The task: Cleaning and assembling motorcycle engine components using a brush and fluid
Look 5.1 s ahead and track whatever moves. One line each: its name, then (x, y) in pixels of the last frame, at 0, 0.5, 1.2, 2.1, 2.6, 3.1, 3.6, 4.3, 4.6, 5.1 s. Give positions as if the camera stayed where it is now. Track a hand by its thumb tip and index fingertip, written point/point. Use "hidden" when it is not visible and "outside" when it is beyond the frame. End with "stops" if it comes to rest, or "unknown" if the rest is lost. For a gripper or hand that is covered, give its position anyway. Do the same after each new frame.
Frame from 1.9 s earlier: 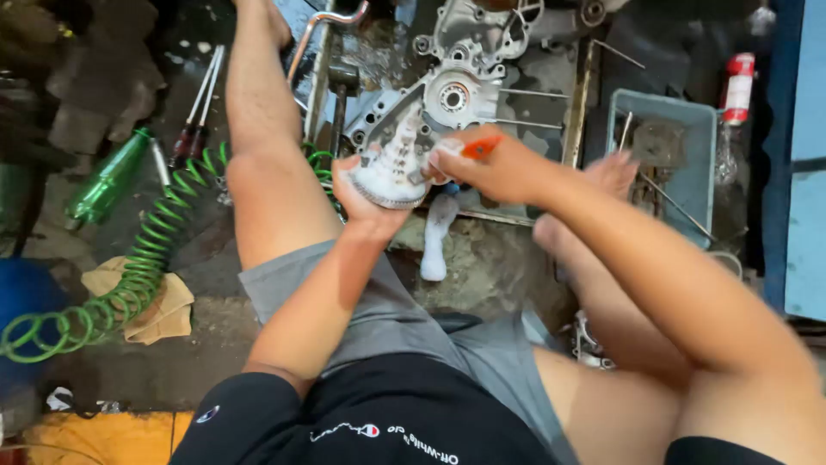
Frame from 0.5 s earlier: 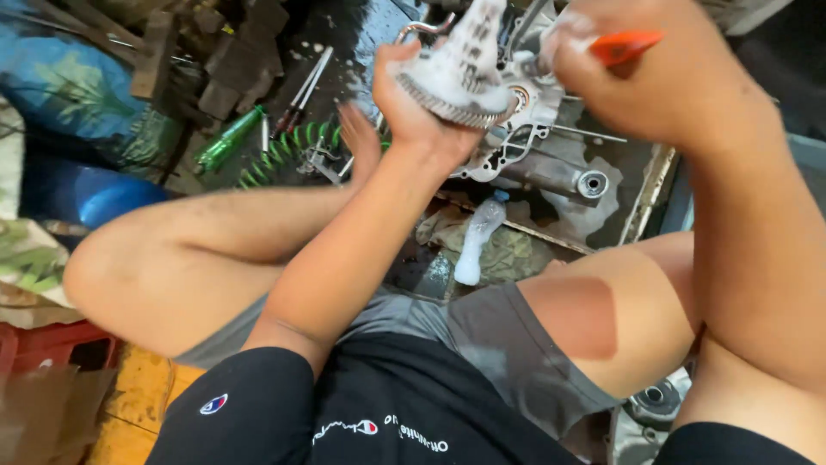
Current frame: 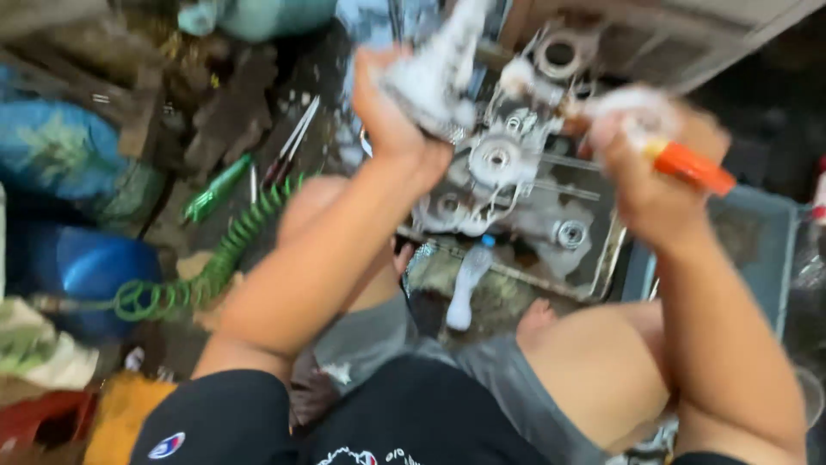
metal gear shaft assembly: (436, 78) (483, 137) (488, 134) (487, 147) (485, 145) (489, 152) (487, 150) (486, 146) stops
orange-handled brush: (656, 150) (555, 170) (582, 186) (583, 182) (586, 181) (588, 188) (583, 173) (588, 176) (569, 191) (575, 184)
left hand: (381, 53)/(405, 56) (456, 105)/(465, 106) (457, 111)/(475, 106) (457, 118)/(481, 123) (456, 110)/(478, 123) (458, 114)/(479, 123) (454, 117)/(474, 126) (450, 119)/(473, 128) (449, 118)/(477, 120) (457, 106)/(479, 118)
right hand: (604, 129)/(596, 116) (524, 163)/(530, 152) (563, 171)/(540, 158) (544, 172)/(523, 167) (570, 171)/(544, 161) (568, 181)/(554, 162) (561, 155)/(533, 165) (561, 161)/(533, 165) (549, 184)/(518, 183) (557, 165)/(524, 181)

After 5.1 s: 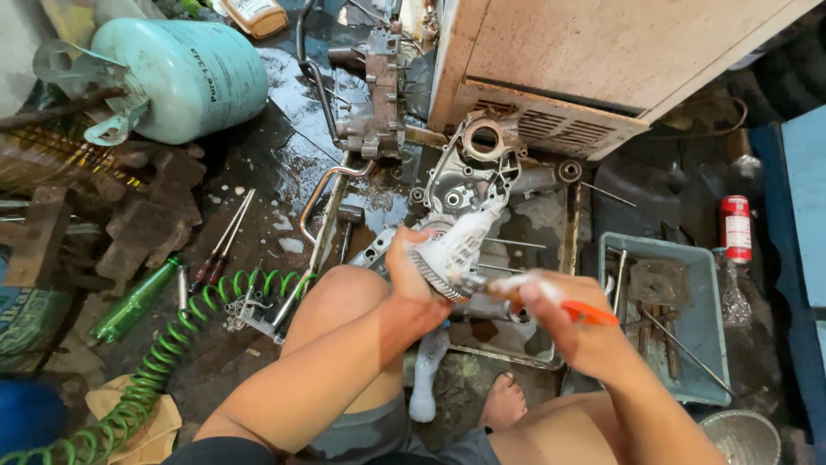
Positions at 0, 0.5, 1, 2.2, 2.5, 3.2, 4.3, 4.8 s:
metal gear shaft assembly: (452, 254) (454, 253) (462, 260) (497, 277) (484, 268) (463, 256) stops
orange-handled brush: (542, 300) (547, 289) (550, 230) (544, 263) (566, 232) (543, 284) (547, 303) (560, 283)
left hand: (425, 227)/(444, 231) (426, 229)/(447, 232) (436, 233)/(450, 227) (462, 234)/(524, 220) (446, 235)/(476, 238) (424, 226)/(441, 235) stops
right hand: (525, 286)/(497, 297) (534, 288)/(507, 282) (543, 226)/(527, 230) (527, 248)/(556, 271) (548, 219)/(554, 252) (532, 280)/(516, 274) (525, 295)/(510, 296) (539, 273)/(527, 283)

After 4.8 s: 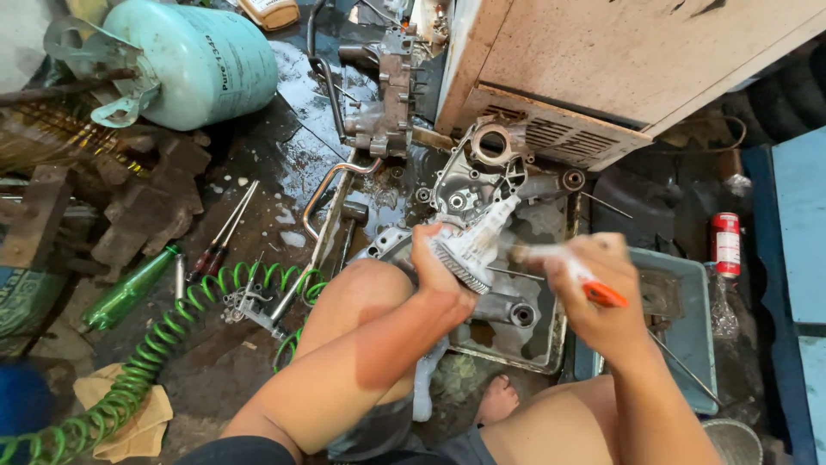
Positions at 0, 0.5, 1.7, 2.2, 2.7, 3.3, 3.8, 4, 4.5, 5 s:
metal gear shaft assembly: (470, 251) (465, 246) (302, 237) (114, 293) (128, 278) (315, 196) (389, 176) (384, 172) (384, 180) (395, 187)
orange-handled brush: (568, 274) (558, 274) (364, 211) (152, 262) (161, 245) (346, 175) (422, 166) (416, 162) (414, 173) (426, 182)
air blow gun with green coiled hose: (256, 315) (256, 315) hidden (270, 302) (319, 279) (435, 224) (437, 260) (445, 252) (465, 241) (474, 237)
left hand: (435, 217)/(450, 229) (428, 214)/(444, 224) (243, 227)/(270, 203) (20, 318)/(67, 287) (46, 286)/(87, 257) (259, 182)/(285, 163) (349, 169)/(369, 159) (346, 160)/(362, 158) (346, 166)/(361, 167) (357, 165)/(374, 165)
right hand: (549, 263)/(534, 274) (548, 266)/(527, 273) (340, 216)/(336, 211) (266, 299)/(273, 287) (258, 297)/(263, 279) (447, 230)/(430, 235) (431, 269)/(418, 272) (438, 258)/(430, 281) (467, 241)/(443, 254) (471, 237)/(449, 250)

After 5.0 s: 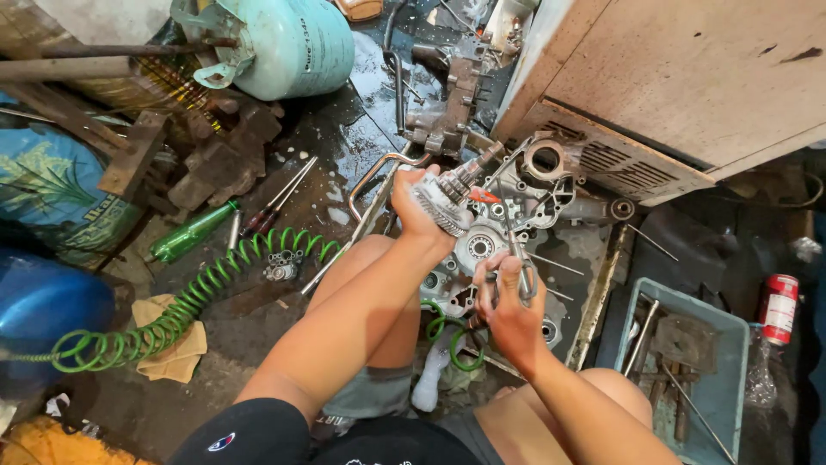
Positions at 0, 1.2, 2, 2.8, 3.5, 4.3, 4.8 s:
metal gear shaft assembly: (449, 194) (432, 180) (429, 174) (430, 180) (442, 184) (426, 299) (424, 299)
orange-handled brush: (480, 195) (468, 177) (465, 170) (466, 171) (476, 183) (451, 314) (451, 318)
air blow gun with green coiled hose: (519, 258) (500, 274) (503, 269) (521, 258) (554, 250) (535, 285) (526, 287)
left hand: (417, 166)/(432, 169) (393, 153)/(418, 154) (388, 151)/(415, 146) (390, 153)/(409, 154) (404, 156)/(421, 152) (400, 261)/(448, 251) (402, 262)/(447, 253)
right hand: (516, 257)/(490, 266) (487, 271)/(473, 304) (486, 264)/(479, 298) (505, 253)/(491, 297) (546, 240)/(522, 274) (521, 270)/(516, 307) (504, 273)/(511, 301)

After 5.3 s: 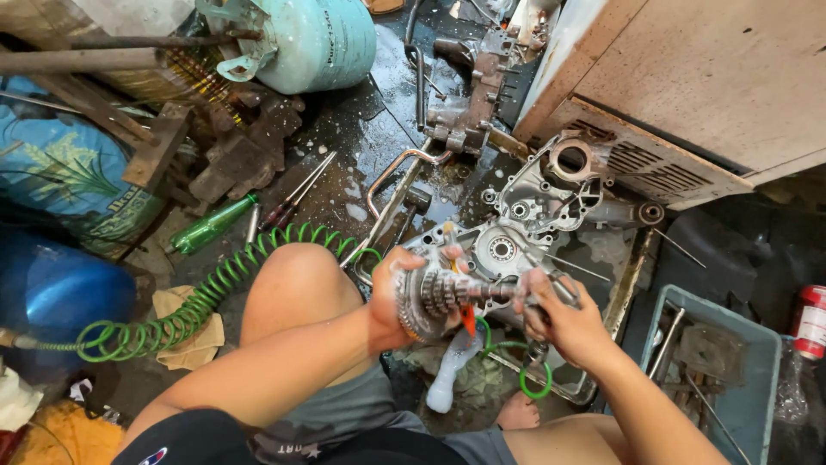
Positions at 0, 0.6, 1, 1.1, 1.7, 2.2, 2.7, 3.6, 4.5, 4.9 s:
metal gear shaft assembly: (439, 294) (484, 193) (496, 192) (498, 190) (518, 203) (522, 203) (528, 209) (494, 227) (494, 207) (498, 212)
orange-handled brush: (466, 311) (513, 198) (527, 196) (532, 193) (554, 207) (557, 210) (560, 214) (533, 231) (536, 197) (548, 200)
air blow gun with green coiled hose: (551, 283) (519, 293) (554, 296) (554, 300) (571, 293) (584, 287) (585, 283) (613, 286) (585, 303) (580, 304)
left hand: (419, 254)/(458, 246) (446, 167)/(453, 166) (461, 164)/(479, 165) (457, 163)/(486, 157) (480, 174)/(512, 159) (487, 177)/(509, 161) (498, 183)/(508, 164) (453, 189)/(522, 177) (449, 181)/(499, 159) (453, 181)/(509, 156)
right hand: (537, 268)/(533, 293) (503, 297)/(498, 317) (535, 299)/(522, 324) (532, 306)/(525, 321) (554, 288)/(537, 318) (570, 280)/(549, 310) (573, 274)/(549, 299) (606, 283)/(585, 308) (575, 302)/(554, 330) (566, 293)/(548, 328)

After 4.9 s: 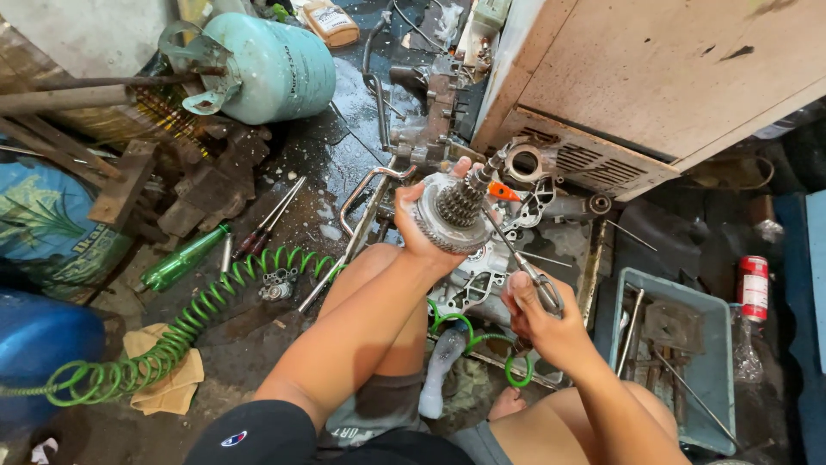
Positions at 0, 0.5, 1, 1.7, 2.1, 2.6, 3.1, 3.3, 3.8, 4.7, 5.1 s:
metal gear shaft assembly: (457, 207) (453, 190) (462, 193) (463, 199) (457, 198) (461, 213) (414, 293) (401, 300) (406, 306) (404, 317) (411, 292)
orange-handled brush: (498, 191) (488, 173) (495, 182) (498, 192) (491, 187) (497, 206) (443, 296) (434, 307) (440, 313) (438, 322) (447, 295)
air blow gun with green coiled hose: (536, 278) (539, 288) (521, 293) (547, 277) (543, 280) (567, 271) (555, 338) (524, 343) (515, 337) (515, 351) (540, 311)
left hand: (414, 183)/(460, 157) (410, 166)/(446, 143) (419, 173)/(454, 152) (421, 176)/(459, 158) (416, 177)/(455, 153) (424, 179)/(463, 170) (390, 255)/(448, 260) (382, 263)/(444, 272) (384, 268)/(450, 276) (391, 281)/(449, 289) (386, 262)/(441, 255)
right hand: (522, 269)/(511, 304) (525, 282)/(516, 320) (499, 285)/(495, 322) (530, 267)/(523, 306) (524, 270)/(524, 317) (559, 265)/(536, 289) (545, 346)/(533, 359) (509, 352)/(505, 367) (499, 347)/(503, 361) (505, 367)/(496, 357) (520, 311)/(516, 336)

